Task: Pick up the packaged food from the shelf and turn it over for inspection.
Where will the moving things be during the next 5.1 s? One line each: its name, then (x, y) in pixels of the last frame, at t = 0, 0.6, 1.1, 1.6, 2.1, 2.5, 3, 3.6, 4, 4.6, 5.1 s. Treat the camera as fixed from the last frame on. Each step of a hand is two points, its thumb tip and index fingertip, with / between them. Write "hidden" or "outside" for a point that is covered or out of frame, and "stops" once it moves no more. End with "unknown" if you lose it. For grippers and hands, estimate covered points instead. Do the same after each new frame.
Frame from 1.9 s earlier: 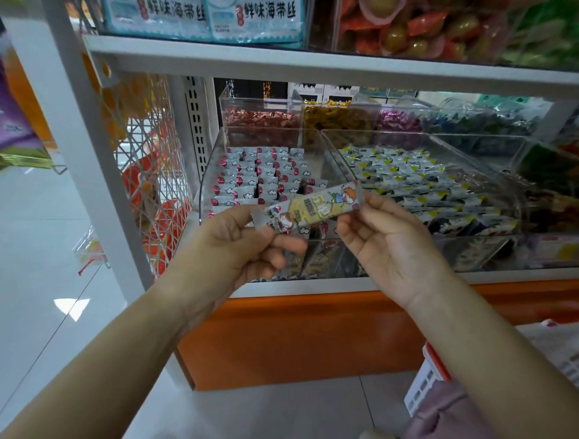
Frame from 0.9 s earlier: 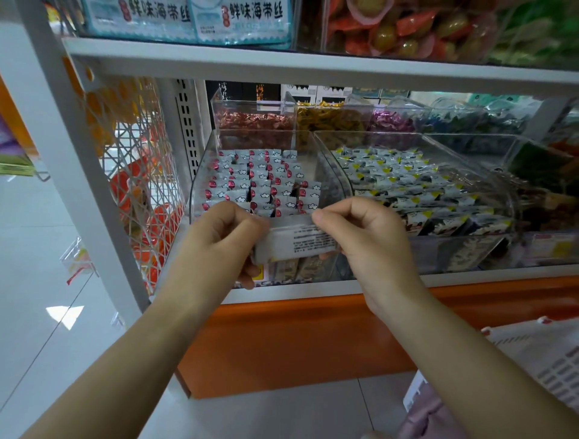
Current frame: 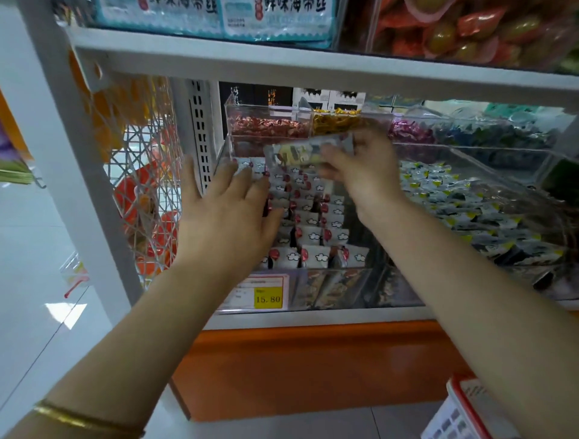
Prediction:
cartoon-printed snack bar packet: (308, 152) (256, 159) hidden hidden hidden hidden hidden hidden hidden hidden hidden
cartoon-printed snack bar packet: hidden hidden hidden (284, 133) (319, 226) (315, 224) (327, 223) (325, 234) (322, 244) (317, 253) (312, 218)
left hand: (279, 202)/(263, 178) (281, 205)/(265, 189) (282, 205)/(266, 193) (264, 213)/(259, 201) (261, 219)/(282, 231) (250, 209)/(252, 243) (285, 247)/(297, 238) (292, 241)/(291, 213) (288, 239)/(293, 217) (282, 223)/(274, 250) (270, 203)/(282, 216)
right hand: (323, 147)/(329, 142) (252, 155)/(253, 149) (260, 155)/(261, 152) (311, 110)/(312, 118) (368, 221)/(361, 219) (362, 235)/(354, 218) (374, 227)/(365, 210) (358, 232)/(354, 216) (355, 233)/(353, 223) (349, 227)/(350, 241) (332, 232)/(332, 194)

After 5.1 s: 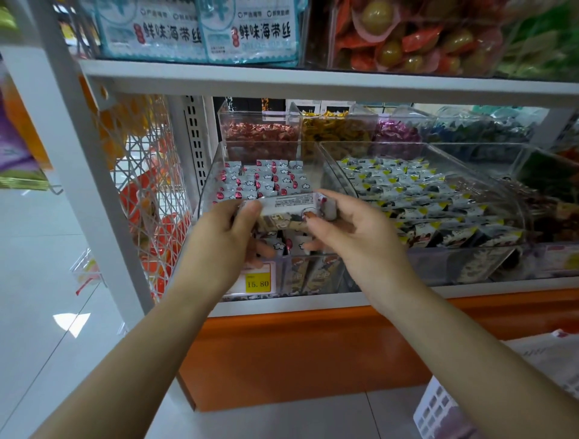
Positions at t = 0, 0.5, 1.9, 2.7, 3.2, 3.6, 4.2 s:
cartoon-printed snack bar packet: (291, 210) (292, 144) hidden hidden hidden hidden hidden
cartoon-printed snack bar packet: hidden hidden hidden (277, 228) (298, 212) (294, 214) (302, 222)
left hand: (254, 198)/(266, 209) (282, 162)/(263, 164) (259, 183)/(241, 178) (245, 236)/(242, 199) (235, 202)/(261, 225) (235, 211)/(259, 226) (261, 243)/(268, 212)
right hand: (309, 221)/(309, 189) (309, 130)/(313, 137) (275, 139)/(264, 140) (281, 200)/(280, 206) (349, 200)/(342, 199) (342, 221)/(337, 200) (336, 223)/(338, 205)

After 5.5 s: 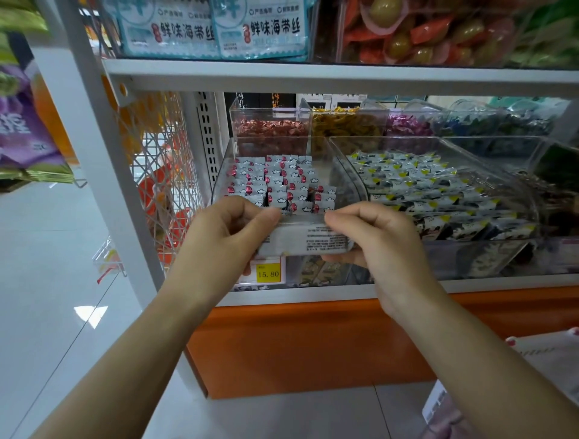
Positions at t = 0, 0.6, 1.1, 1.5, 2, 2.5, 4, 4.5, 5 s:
cartoon-printed snack bar packet: (303, 236) (301, 204) (294, 213) (267, 239) (274, 238) hidden hidden hidden hidden
cartoon-printed snack bar packet: hidden hidden hidden hidden (273, 218) (294, 184) (293, 206) (307, 219) (281, 218)
left hand: (279, 209)/(274, 228) (254, 189)/(260, 217) (270, 243)/(258, 205) (277, 247)/(257, 196) (276, 236)/(261, 193) (252, 193)/(254, 225) (261, 205)/(260, 204) (282, 221)/(285, 197) (252, 199)/(252, 222)
right hand: (322, 214)/(321, 226) (326, 203)/(321, 185) (301, 190)/(303, 162) (267, 226)/(264, 229) (265, 203)/(269, 207) (338, 169)/(328, 174) (329, 203)/(324, 189) (327, 195)/(324, 210) (303, 200)/(295, 190)

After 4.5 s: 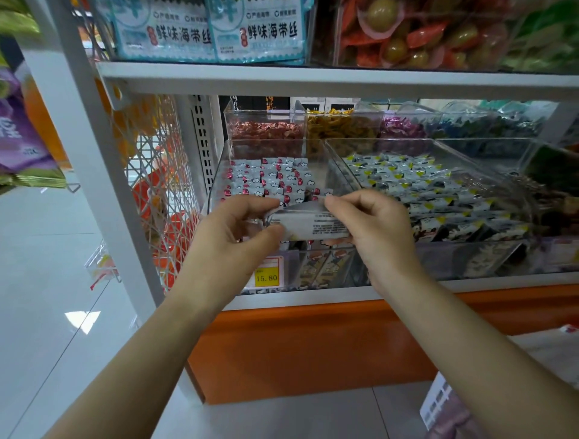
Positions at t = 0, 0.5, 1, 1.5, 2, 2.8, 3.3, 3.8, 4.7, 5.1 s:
cartoon-printed snack bar packet: (306, 223) (280, 222) (322, 198) (289, 204) (278, 216) hidden hidden hidden hidden hidden
cartoon-printed snack bar packet: hidden hidden hidden hidden hidden (280, 186) (291, 199) (296, 198) (300, 218) (291, 226)
left hand: (280, 225)/(283, 201) (250, 203)/(250, 226) (266, 235)/(266, 220) (264, 237)/(270, 225) (258, 237)/(269, 222) (240, 211)/(249, 192) (235, 195)/(247, 205) (253, 212)/(259, 191) (265, 211)/(272, 194) (263, 205)/(258, 222)
right hand: (325, 199)/(323, 213) (301, 203)/(294, 194) (338, 184)/(340, 174) (283, 190)/(293, 172) (264, 221)/(265, 210) (293, 151)/(289, 155) (329, 198)/(323, 185) (335, 194)/(333, 189) (319, 202)/(316, 205) (310, 205)/(305, 210)

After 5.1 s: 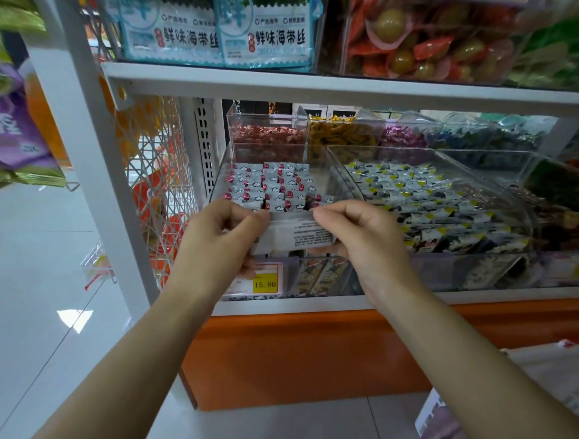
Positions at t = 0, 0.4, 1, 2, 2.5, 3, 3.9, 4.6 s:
cartoon-printed snack bar packet: (292, 234) (299, 238) (295, 228) (271, 216) hidden hidden hidden hidden
cartoon-printed snack bar packet: hidden hidden hidden hidden (274, 208) (300, 169) (313, 211) (312, 231)
left hand: (265, 211)/(259, 228) (271, 223)/(273, 238) (267, 222)/(274, 200) (274, 232)/(266, 201) (264, 226)/(255, 207) (253, 196)/(251, 170) (277, 227)/(291, 227) (281, 226)/(286, 206)
right hand: (311, 212)/(307, 218) (322, 209)/(317, 218) (324, 212)/(314, 224) (260, 217)/(268, 219) (271, 201)/(273, 202) (325, 153)/(325, 158) (353, 214)/(350, 199) (337, 211)/(338, 218)

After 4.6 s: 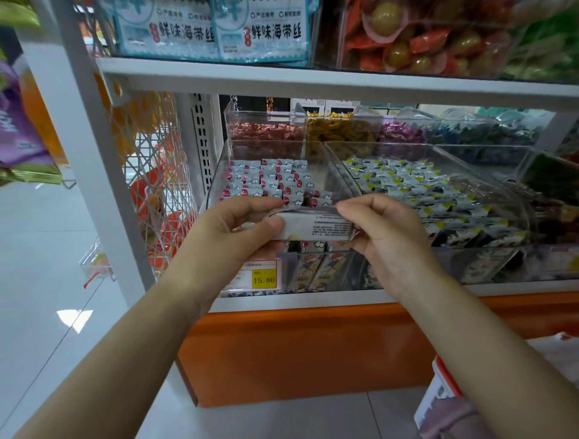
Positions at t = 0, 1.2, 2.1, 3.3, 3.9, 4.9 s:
cartoon-printed snack bar packet: (310, 225) (317, 178) hidden hidden hidden hidden
cartoon-printed snack bar packet: hidden hidden hidden (303, 216) (318, 206) (308, 229)
left hand: (279, 221)/(284, 201) (266, 205)/(252, 170) (283, 229)/(261, 193) (254, 199)/(274, 212) (278, 215)/(293, 207) (276, 214)/(286, 203)
right hand: (334, 206)/(336, 213) (332, 174)/(340, 159) (278, 164)/(268, 166) (341, 202)/(335, 203) (350, 210)/(342, 192) (330, 220)/(324, 214)

